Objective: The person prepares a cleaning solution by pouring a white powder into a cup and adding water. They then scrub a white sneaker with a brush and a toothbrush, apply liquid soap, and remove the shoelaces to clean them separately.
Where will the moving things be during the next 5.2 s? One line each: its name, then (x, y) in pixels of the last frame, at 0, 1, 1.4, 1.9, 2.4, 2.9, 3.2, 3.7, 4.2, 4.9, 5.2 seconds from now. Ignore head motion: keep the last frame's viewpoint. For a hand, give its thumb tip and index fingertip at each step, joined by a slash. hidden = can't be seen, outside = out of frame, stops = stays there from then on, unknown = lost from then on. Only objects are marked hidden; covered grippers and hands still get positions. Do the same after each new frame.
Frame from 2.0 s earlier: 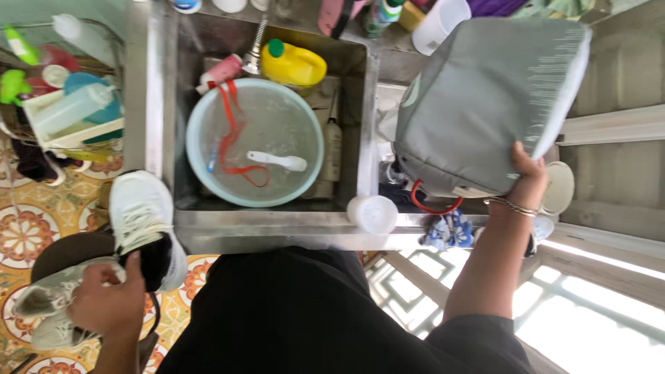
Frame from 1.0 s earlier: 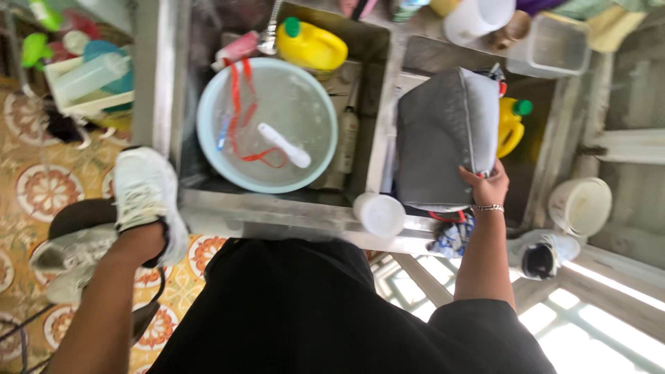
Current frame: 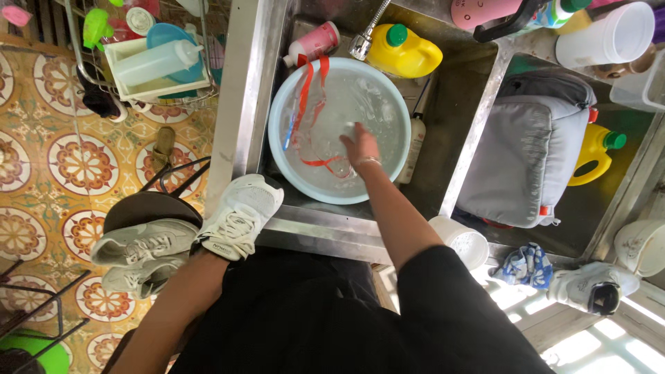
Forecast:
white Skechers sneaker: (239, 218) (269, 214) (300, 222) (286, 234) (308, 245) (316, 274) (311, 286) (313, 270) (334, 284) (376, 281) (380, 277)
white scrub brush: (349, 133) (372, 165) (396, 186) (383, 238) (363, 273) (435, 244) (431, 262) (389, 299) (449, 263) (405, 297) (393, 319)
white shoelace: (235, 226) (275, 222) (303, 237) (321, 252) (337, 274) (355, 294) (358, 301) (345, 295) (365, 296) (358, 294) (359, 290)
left hand: (225, 261)/(223, 237) (250, 212)/(274, 198) (263, 224)/(304, 200) (317, 285)/(330, 253) (347, 305)/(357, 283) (362, 329)/(366, 292) (371, 336)/(363, 285) (360, 330)/(361, 293) (340, 339)/(354, 286) (323, 320)/(358, 273) (322, 313)/(365, 269)
right hand: (343, 138)/(353, 126) (369, 181)/(379, 174) (388, 222)/(408, 186) (379, 262)/(394, 243) (367, 305)/(379, 288) (430, 264)/(441, 242) (426, 279)/(440, 258) (393, 325)/(406, 306) (444, 283)/(462, 269) (409, 316)/(425, 298) (400, 348)/(411, 328)

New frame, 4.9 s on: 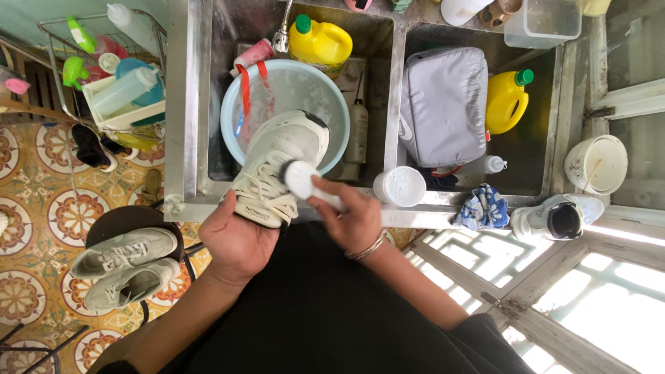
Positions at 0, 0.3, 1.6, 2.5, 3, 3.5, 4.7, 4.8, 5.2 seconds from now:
white Skechers sneaker: (279, 168) (279, 163) (303, 186) (268, 190) (259, 183) (259, 189) (254, 199) (255, 197) (249, 180)
white scrub brush: (310, 184) (296, 195) (409, 192) (353, 153) (315, 180) (358, 162) (337, 166) (328, 167) (309, 171)
white shoelace: (266, 182) (265, 177) (300, 200) (300, 199) (290, 202) (302, 200) hidden hidden (283, 201)
left hand: (230, 191)/(264, 166) (224, 181)/(266, 159) (233, 191)/(286, 173) (271, 209)/(290, 183) (285, 213)/(298, 185) (286, 224)/(291, 188) (321, 250)/(304, 194) (321, 248)/(307, 196) (297, 228)/(301, 191)
right hand: (315, 198)/(323, 178) (306, 217)/(309, 195) (408, 201)/(415, 190) (350, 167)/(362, 151) (317, 202)/(328, 181) (357, 177)/(367, 161) (341, 179)/(348, 156) (334, 185)/(343, 163) (316, 191)/(326, 169)

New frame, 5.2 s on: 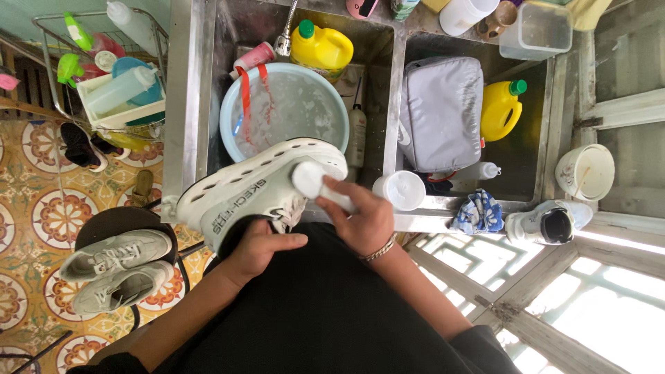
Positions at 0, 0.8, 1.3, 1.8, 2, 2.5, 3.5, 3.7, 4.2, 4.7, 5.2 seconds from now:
white Skechers sneaker: (258, 191) (140, 144) (144, 141) (177, 168) (175, 179) stops
white scrub brush: (317, 184) (310, 161) (306, 148) (302, 116) stops
white bottle with pink label: (253, 58) (253, 58) (253, 58) (246, 73) (254, 85) (253, 54) (283, 195) (291, 203) (341, 200) (354, 201) (350, 186)
small white bottle cap: (235, 74) (235, 74) (235, 74) (241, 65) (244, 61) (250, 53) (271, 183) (278, 190) (320, 193) (298, 200) (296, 203)
white shoelace: (291, 213) (135, 151) (135, 145) (172, 166) (170, 174) stops
left hand: (299, 239)/(303, 202) (136, 167)/(162, 148) (145, 173)/(162, 158) (178, 263)/(197, 254) (175, 274)/(173, 277) (205, 68)/(208, 37) (256, 203)/(275, 185) (281, 197)/(289, 176) (336, 197)/(318, 163) (303, 200)/(301, 194) (304, 216)/(291, 189)
right hand: (319, 203)/(330, 182) (312, 181)/(324, 163) (316, 169)/(316, 147) (256, 75)/(247, 69) (258, 77)/(250, 72) (249, 69)/(251, 39) (263, 217)/(273, 183) (271, 219)/(285, 184) (325, 215)/(337, 177) (345, 217)/(346, 181) (344, 190)/(345, 156)

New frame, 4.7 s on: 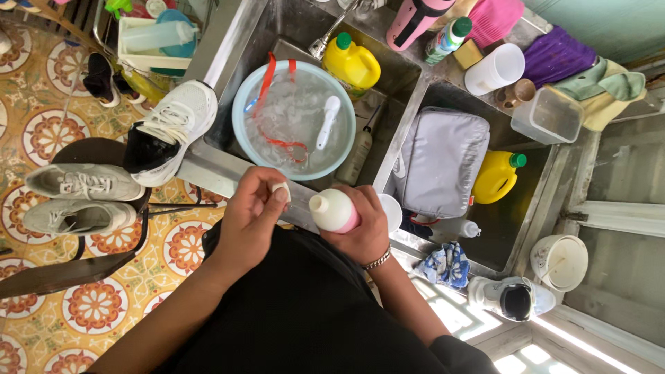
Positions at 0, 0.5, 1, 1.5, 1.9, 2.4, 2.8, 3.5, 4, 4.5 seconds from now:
white bottle with pink label: (336, 211) (325, 193) (299, 187) (303, 183) (310, 179) (294, 125) (223, 45) (206, 52) stops
small white bottle cap: (281, 191) (266, 191) (241, 184) (244, 180) (251, 176) (220, 163) (221, 180) (231, 187) (231, 185) (221, 186)
blue and purple toothbrush: (251, 104) (251, 104) (251, 104) (251, 104) (251, 104) (251, 104) (251, 104) (251, 104) (281, 116) (307, 153)
left hand: (285, 192)/(285, 185) (280, 208)/(277, 178) (269, 200)/(264, 174) (269, 198)/(267, 172) (273, 194)/(272, 169) (239, 181)/(231, 159) (237, 194)/(227, 176) (239, 199)/(233, 188) (238, 202)/(223, 183) (218, 214)/(207, 195)
right hand: (322, 223)/(334, 189) (328, 197)/(339, 164) (311, 189)/(313, 160) (306, 180)/(310, 156) (312, 178)/(317, 152) (273, 145)/(292, 108) (209, 67)/(222, 28) (272, 106)/(277, 103) (277, 131)/(297, 123) (318, 163)/(320, 159)

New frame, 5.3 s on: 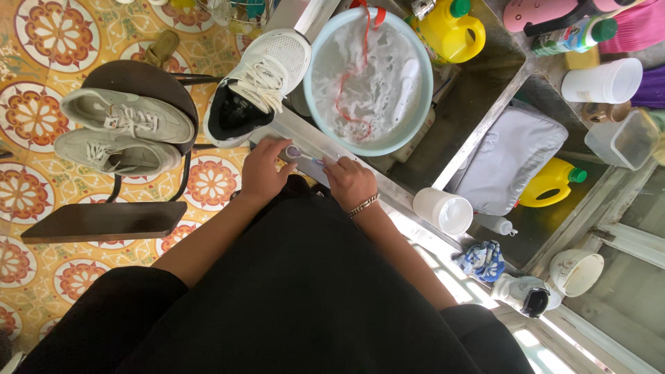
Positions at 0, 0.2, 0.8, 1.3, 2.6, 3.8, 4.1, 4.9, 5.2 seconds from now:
white Skechers sneaker: (258, 87) (258, 87) (258, 87) (258, 87) (267, 86) (419, 178) (389, 150) (363, 156) (377, 139)
blue and purple toothbrush: (312, 159) (308, 161) (306, 159) (316, 77) (314, 94) (469, 191) (411, 159) (409, 162) (407, 165)
white shoelace: (260, 83) (260, 83) (260, 83) (260, 83) (264, 103) (397, 181) (367, 153) (358, 155) (377, 134)
left hand: (294, 166)/(291, 143) (296, 164)/(293, 148) (296, 164)/(291, 149) (291, 154)/(280, 133) (160, 89)/(253, 86) (304, 157)/(390, 154) (259, 133)/(356, 130) (272, 134)/(362, 139) (310, 114)/(383, 111)
right hand: (325, 171)/(325, 163) (321, 167)/(324, 167) (323, 170)/(323, 164) (324, 91)/(330, 82) (323, 107)/(328, 95) (464, 203)/(473, 195) (412, 181)/(417, 175) (367, 188)/(377, 186) (410, 176)/(418, 179)

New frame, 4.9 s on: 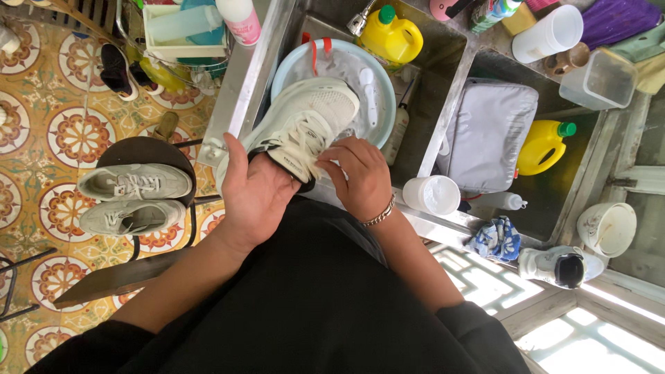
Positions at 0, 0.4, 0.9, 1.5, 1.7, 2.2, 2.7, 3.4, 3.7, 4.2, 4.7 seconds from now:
white Skechers sneaker: (296, 130) (303, 115) (283, 55) (323, 77) (310, 82) (296, 106) (328, 107) (335, 110) (309, 98) (326, 89) (331, 83)
white shoelace: (306, 140) (321, 123) (292, 112) (334, 100) (330, 102) (329, 110) (334, 121) (327, 123) (323, 113) (320, 109) (320, 107)
left hand: (224, 133)/(302, 124) (247, 112)/(310, 99) (196, 78)/(265, 62) (261, 106)/(325, 94) (274, 104)/(326, 96) (266, 99)/(309, 97) (286, 111)/(329, 112) (298, 102)/(322, 105) (305, 104)/(321, 97) (278, 72)/(310, 78) (276, 58)/(308, 68)
right hand: (321, 162)/(325, 157) (355, 145)/(361, 144) (403, 145)/(406, 146) (329, 127)/(336, 115) (334, 127)/(338, 122) (412, 81)/(392, 88) (334, 145)/(336, 139) (324, 165)/(347, 167) (327, 149)/(323, 147) (334, 160)/(342, 172) (336, 181)/(338, 181)

